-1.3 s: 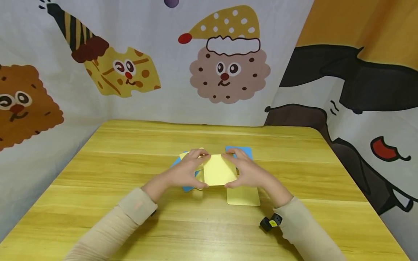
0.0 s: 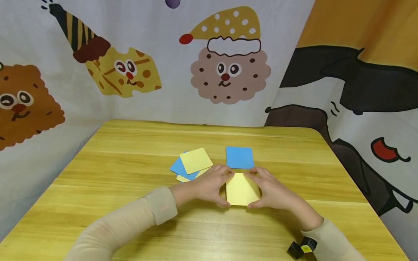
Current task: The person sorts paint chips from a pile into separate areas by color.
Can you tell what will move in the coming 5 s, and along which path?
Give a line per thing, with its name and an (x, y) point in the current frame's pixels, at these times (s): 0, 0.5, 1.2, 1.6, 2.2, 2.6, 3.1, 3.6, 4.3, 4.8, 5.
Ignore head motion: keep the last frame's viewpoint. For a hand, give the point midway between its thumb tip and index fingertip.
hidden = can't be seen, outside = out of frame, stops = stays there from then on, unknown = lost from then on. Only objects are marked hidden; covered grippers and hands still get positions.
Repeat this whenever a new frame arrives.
left hand: (233, 190) (233, 192) (233, 190) (228, 181) (213, 168) (201, 163) (191, 159) (190, 162) stops
right hand: (247, 190) (246, 192) (246, 192) (245, 188) (232, 176) (219, 170) (208, 164) (204, 159) (200, 160) stops

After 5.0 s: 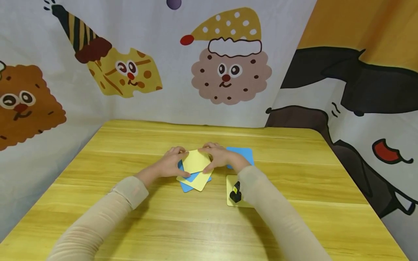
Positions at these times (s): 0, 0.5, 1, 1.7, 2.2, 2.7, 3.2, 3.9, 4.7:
yellow square paint chip: (196, 161) (197, 159) (202, 159) (217, 165) (227, 172) (238, 182) (242, 190) stops
left hand: (190, 163) (191, 161) (196, 161) (209, 167) (219, 174) (229, 184) (235, 192) (236, 193) (233, 186)
right hand: (200, 161) (202, 158) (208, 159) (222, 166) (234, 173) (245, 184) (250, 191) (249, 193) (247, 184)

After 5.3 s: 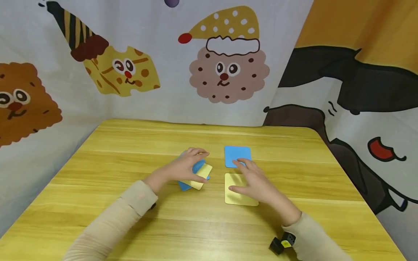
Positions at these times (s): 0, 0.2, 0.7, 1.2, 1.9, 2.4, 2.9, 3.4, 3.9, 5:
blue square paint chip: (192, 166) (192, 166) (192, 166) (192, 166) (187, 165) (188, 167) (188, 168) (188, 169) (188, 170) (205, 169)
left hand: (209, 167) (202, 164) (189, 160) (182, 159) (186, 162) (188, 165) (188, 167) (188, 168) (189, 170) (204, 167)
right hand: (232, 174) (225, 172) (210, 169) (199, 168) (192, 168) (192, 169) (192, 170) (190, 171) (192, 171) (212, 170)

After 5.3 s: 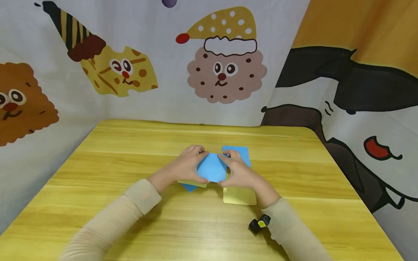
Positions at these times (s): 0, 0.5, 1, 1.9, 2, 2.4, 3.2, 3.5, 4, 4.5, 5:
blue square paint chip: (212, 167) (224, 164) (235, 159) stops
left hand: (210, 167) (221, 163) (231, 159) (235, 155) (235, 156) (236, 157) (233, 156) (226, 157) (214, 163) (201, 170) (191, 171)
right hand: (219, 168) (230, 164) (239, 159) (243, 156) (243, 157) (244, 157) (243, 157) (237, 161) (224, 165) (214, 169) (205, 173)

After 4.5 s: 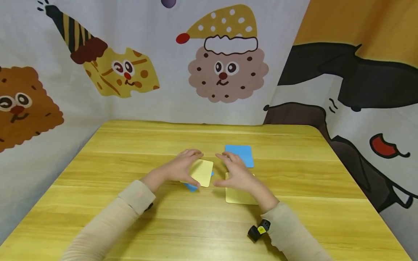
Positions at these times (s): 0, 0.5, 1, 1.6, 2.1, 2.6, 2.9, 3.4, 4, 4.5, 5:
yellow square paint chip: (198, 173) (198, 173) (197, 171) (197, 172) (197, 174) (198, 172) (201, 172) (212, 175) (225, 182) (236, 186) (240, 187)
left hand: (203, 170) (192, 171) (191, 171) (193, 172) (192, 174) (193, 172) (196, 171) (205, 174) (219, 181) (229, 186) (234, 187)
right hand: (215, 169) (207, 172) (205, 173) (205, 173) (204, 175) (206, 174) (210, 173) (221, 176) (235, 183) (245, 187) (250, 188)

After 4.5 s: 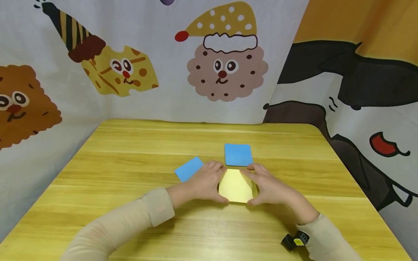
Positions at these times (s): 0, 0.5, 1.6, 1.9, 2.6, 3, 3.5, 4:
left hand: (229, 185) (234, 186) (232, 184) (227, 179) (205, 174) (195, 175) (189, 177) (188, 178)
right hand: (245, 186) (249, 187) (247, 186) (244, 183) (231, 180) (220, 178) (212, 177) (205, 172)

